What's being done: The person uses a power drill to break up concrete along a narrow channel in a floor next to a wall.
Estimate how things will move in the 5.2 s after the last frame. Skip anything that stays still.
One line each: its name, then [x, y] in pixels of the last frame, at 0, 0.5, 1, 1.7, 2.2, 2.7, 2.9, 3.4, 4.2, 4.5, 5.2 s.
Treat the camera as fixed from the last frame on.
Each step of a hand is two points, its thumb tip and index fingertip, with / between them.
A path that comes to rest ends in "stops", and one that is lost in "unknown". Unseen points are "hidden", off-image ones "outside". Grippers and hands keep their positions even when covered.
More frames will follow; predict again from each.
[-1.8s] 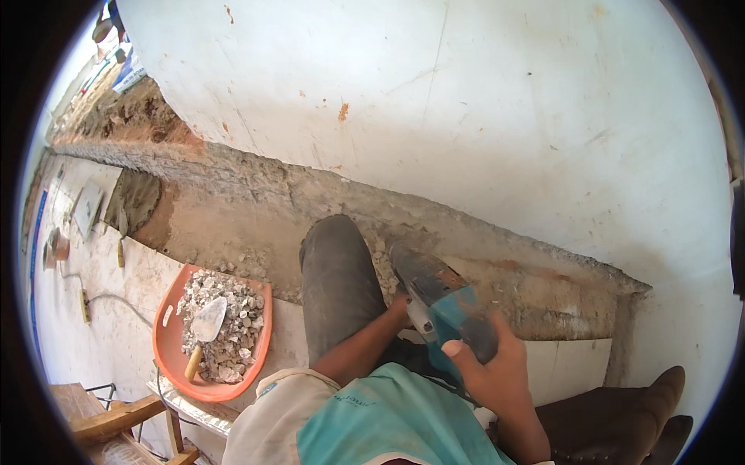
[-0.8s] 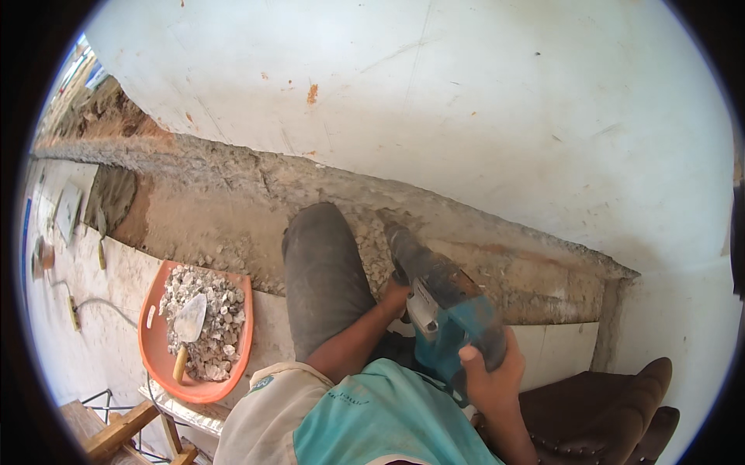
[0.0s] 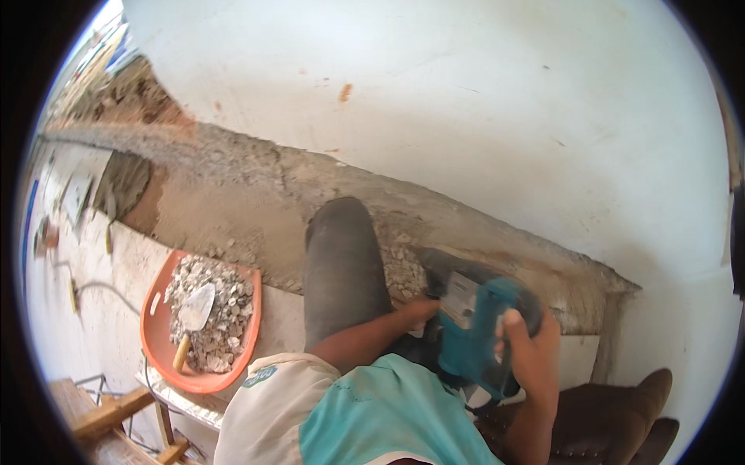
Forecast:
teal and black hammer drill: [471, 312] [499, 310] [499, 296] [510, 292] [500, 291] [484, 316] [475, 326] [471, 345] [468, 346] [474, 342] [486, 310]
left hand: [450, 302]/[451, 297] [468, 314]/[466, 311] [457, 309]/[450, 300] [462, 296]/[457, 290] [464, 302]/[464, 314] [455, 315]/[449, 319] [453, 316]/[447, 320] [456, 324]/[451, 322] [452, 319]/[455, 310] [451, 315]/[453, 307] [459, 293]/[459, 293]
right hand: [510, 309]/[514, 308] [549, 282]/[544, 295] [551, 253]/[545, 271] [567, 248]/[557, 276] [560, 243]/[548, 269] [537, 291]/[530, 305] [525, 308]/[520, 317] [516, 357]/[513, 360] [482, 393]/[495, 384] [497, 378]/[504, 376] [524, 327]/[526, 335]

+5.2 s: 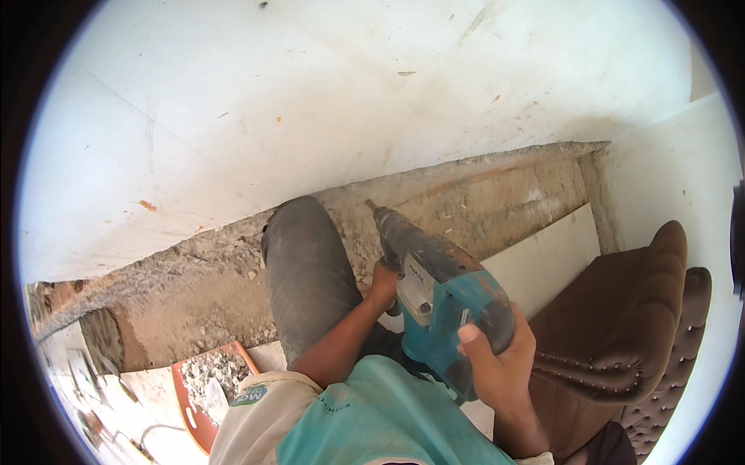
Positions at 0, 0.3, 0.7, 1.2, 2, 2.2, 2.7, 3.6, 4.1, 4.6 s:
teal and black hammer drill: [435, 284] [441, 287] [441, 279] [434, 271] [440, 263] [439, 259] [433, 249] [439, 259] [469, 334] [464, 331]
left hand: [408, 262]/[411, 260] [408, 259]/[411, 257] [410, 250]/[414, 250] [411, 246]/[414, 246] [417, 244]/[418, 244] [417, 244]/[418, 244] [414, 235]/[416, 239] [416, 246]/[414, 251] [435, 300]/[431, 293] [431, 301]/[427, 285]
right hand: [464, 330]/[478, 321] [469, 320]/[482, 311] [476, 298]/[484, 292] [462, 282]/[471, 274] [472, 263]/[480, 260] [476, 257]/[480, 254] [459, 229]/[468, 234] [468, 255]/[475, 257] [515, 387]/[513, 369] [511, 399]/[512, 372]

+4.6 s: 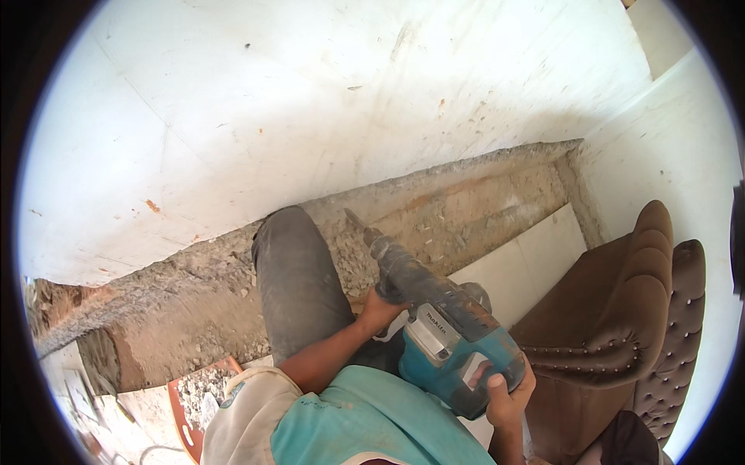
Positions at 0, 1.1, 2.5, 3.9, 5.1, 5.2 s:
teal and black hammer drill: [442, 321] [428, 292] [429, 254] [441, 315] [442, 295] [442, 293]
left hand: [411, 301]/[406, 286] [396, 278]/[394, 274] [400, 258]/[395, 260] [414, 293]/[411, 280] [409, 284]/[404, 288] [411, 284]/[405, 288]
right hand: [492, 374]/[493, 351] [472, 308]/[474, 301] [467, 226]/[466, 236] [471, 375]/[476, 353] [486, 310]/[482, 310] [486, 297]/[483, 299]

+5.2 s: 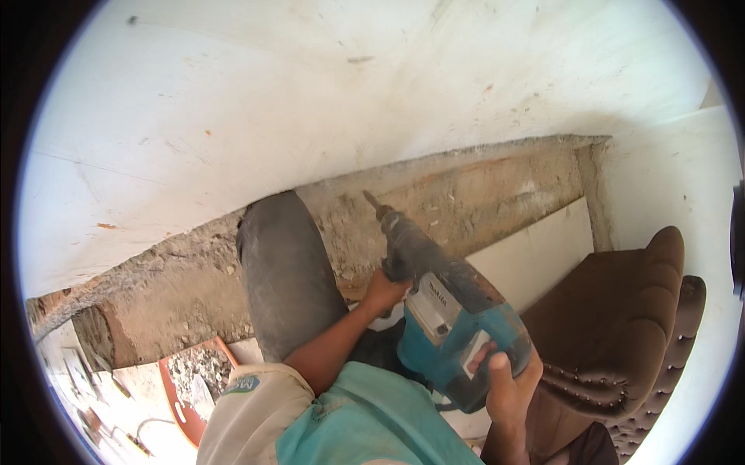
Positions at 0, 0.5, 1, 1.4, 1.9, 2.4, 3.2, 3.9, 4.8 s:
teal and black hammer drill: [446, 306] [426, 282] [467, 330] [453, 336] [454, 322] [439, 310] [436, 288] [436, 286] [425, 264]
left hand: [411, 278]/[403, 280] [404, 262]/[395, 265] [432, 294]/[426, 289] [417, 297]/[412, 283] [413, 283]/[409, 277] [406, 270]/[407, 258] [410, 263]/[408, 244] [410, 255]/[410, 240] [412, 242]/[411, 231]
right hand: [498, 353]/[492, 340] [468, 306]/[466, 305] [525, 400]/[515, 379] [501, 415]/[496, 385] [501, 396]/[501, 370] [465, 393]/[482, 372] [451, 369]/[473, 352] [448, 359]/[473, 344] [434, 309]/[461, 297]

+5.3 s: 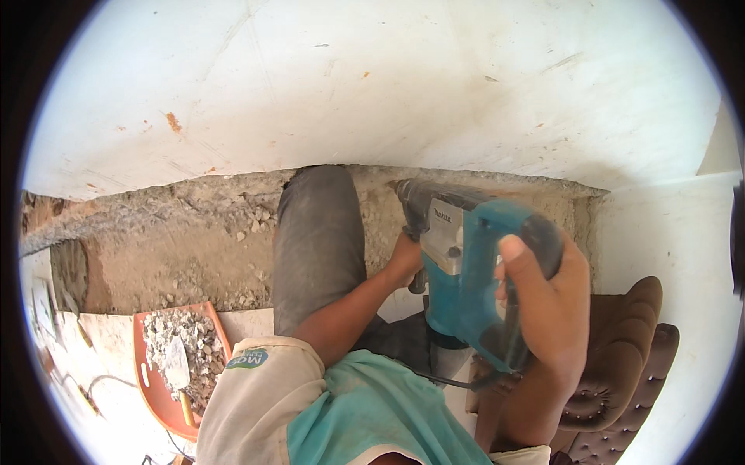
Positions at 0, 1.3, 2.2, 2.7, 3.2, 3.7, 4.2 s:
teal and black hammer drill: [459, 244] [457, 276] [455, 284] [454, 278] [449, 275] [443, 272] [442, 275]
left hand: [442, 233]/[441, 231] [432, 254]/[428, 250] [421, 265]/[419, 257] [422, 256]/[419, 251] [419, 254]/[415, 253] [416, 255]/[409, 253] [423, 258]/[408, 256]
right hand: [509, 235]/[512, 243] [501, 310]/[504, 309] [494, 322]/[501, 321] [494, 312]/[495, 311] [493, 296]/[493, 299] [484, 283]/[485, 290] [486, 281]/[483, 289]

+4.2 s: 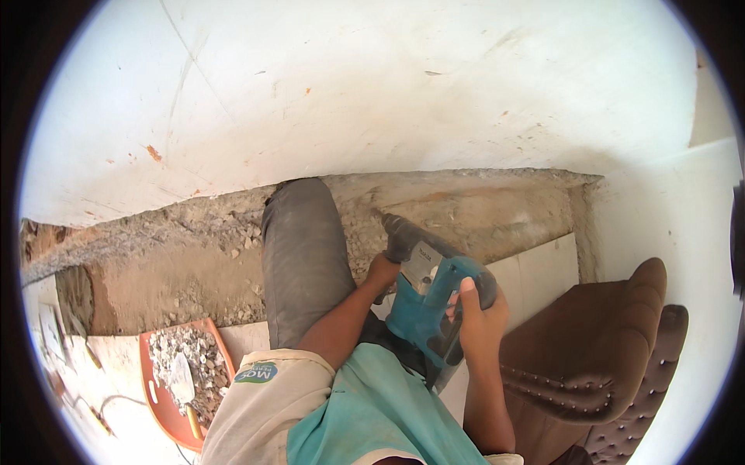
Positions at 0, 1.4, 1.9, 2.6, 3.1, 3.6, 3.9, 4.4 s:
teal and black hammer drill: [428, 277] [420, 291] [444, 310] [447, 301] [460, 297] [452, 284] [446, 276] [426, 281]
left hand: [412, 262]/[398, 261] [399, 264]/[399, 256] [416, 273]/[409, 269] [413, 271]/[401, 271] [418, 277]/[405, 271] [410, 271]/[400, 266] [409, 262]/[398, 258] [402, 259]/[396, 263]
right hand: [466, 279]/[466, 287] [432, 354]/[451, 342] [478, 359]/[482, 348] [498, 337]/[490, 329] [524, 320]/[510, 319] [515, 299]/[501, 301] [503, 284]/[495, 288] [470, 303]/[472, 303]

